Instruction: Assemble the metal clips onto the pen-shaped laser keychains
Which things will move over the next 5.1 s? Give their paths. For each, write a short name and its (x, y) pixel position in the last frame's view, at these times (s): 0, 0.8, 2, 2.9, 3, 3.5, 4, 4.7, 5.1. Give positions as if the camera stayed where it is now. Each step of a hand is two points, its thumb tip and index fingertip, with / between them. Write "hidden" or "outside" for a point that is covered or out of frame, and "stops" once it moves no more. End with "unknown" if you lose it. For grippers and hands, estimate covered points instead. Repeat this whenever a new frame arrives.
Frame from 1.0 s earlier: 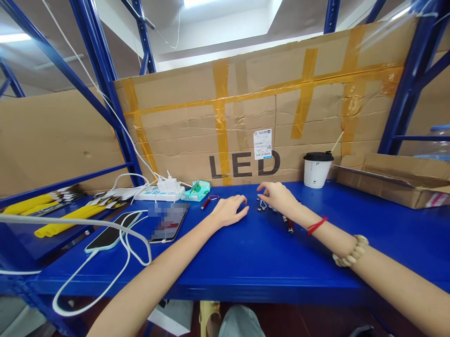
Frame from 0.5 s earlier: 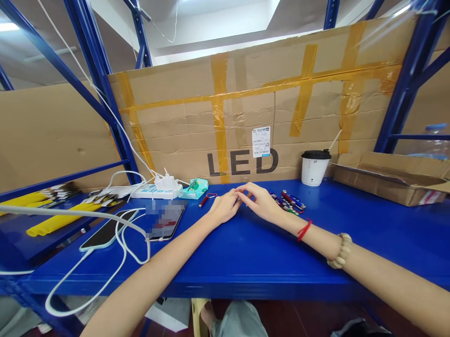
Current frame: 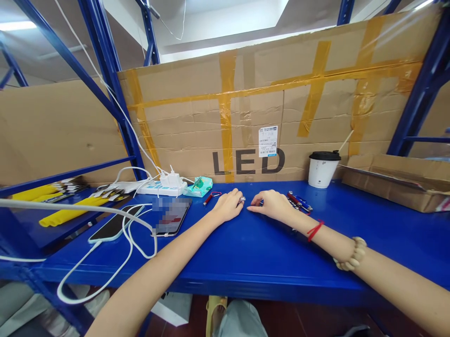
left hand: (242, 201)/(241, 202) (247, 206)/(241, 212) (246, 202)/(238, 211) (247, 203)/(240, 207) stops
right hand: (250, 207)/(253, 207) (252, 209)/(251, 209) (246, 196)/(244, 196) (244, 199)/(243, 199) (244, 199)/(245, 199) (244, 202)/(243, 205) stops

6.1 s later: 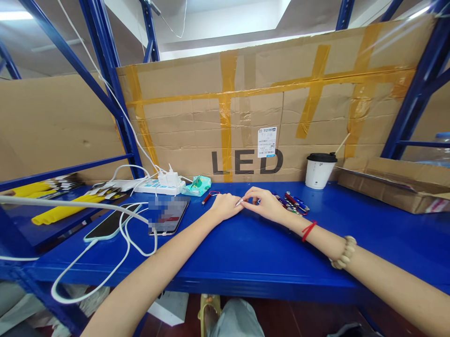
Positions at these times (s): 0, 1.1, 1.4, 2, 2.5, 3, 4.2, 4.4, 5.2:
right hand: (243, 203)/(243, 204) (243, 203)/(242, 204) (242, 202)/(242, 204) (242, 204)/(242, 204) (246, 198)/(244, 198) (246, 199)/(243, 198) (244, 215)/(247, 214) (245, 214)/(248, 215) (247, 211)/(246, 213)

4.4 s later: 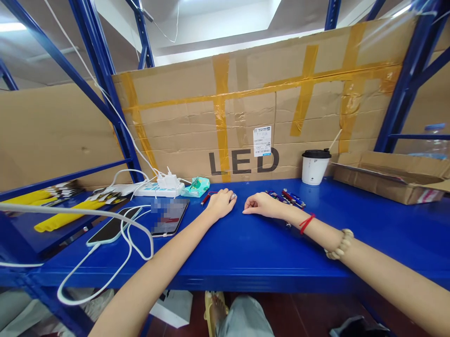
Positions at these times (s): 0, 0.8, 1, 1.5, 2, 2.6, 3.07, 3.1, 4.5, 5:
right hand: (243, 213)/(246, 214) (245, 210)/(244, 211) (244, 209)/(241, 209) (246, 210)/(249, 210) (250, 206)/(248, 207) (246, 206)/(244, 207) (241, 201)/(240, 201) (241, 201)/(239, 201) (239, 208)/(238, 208) (240, 209)/(239, 210)

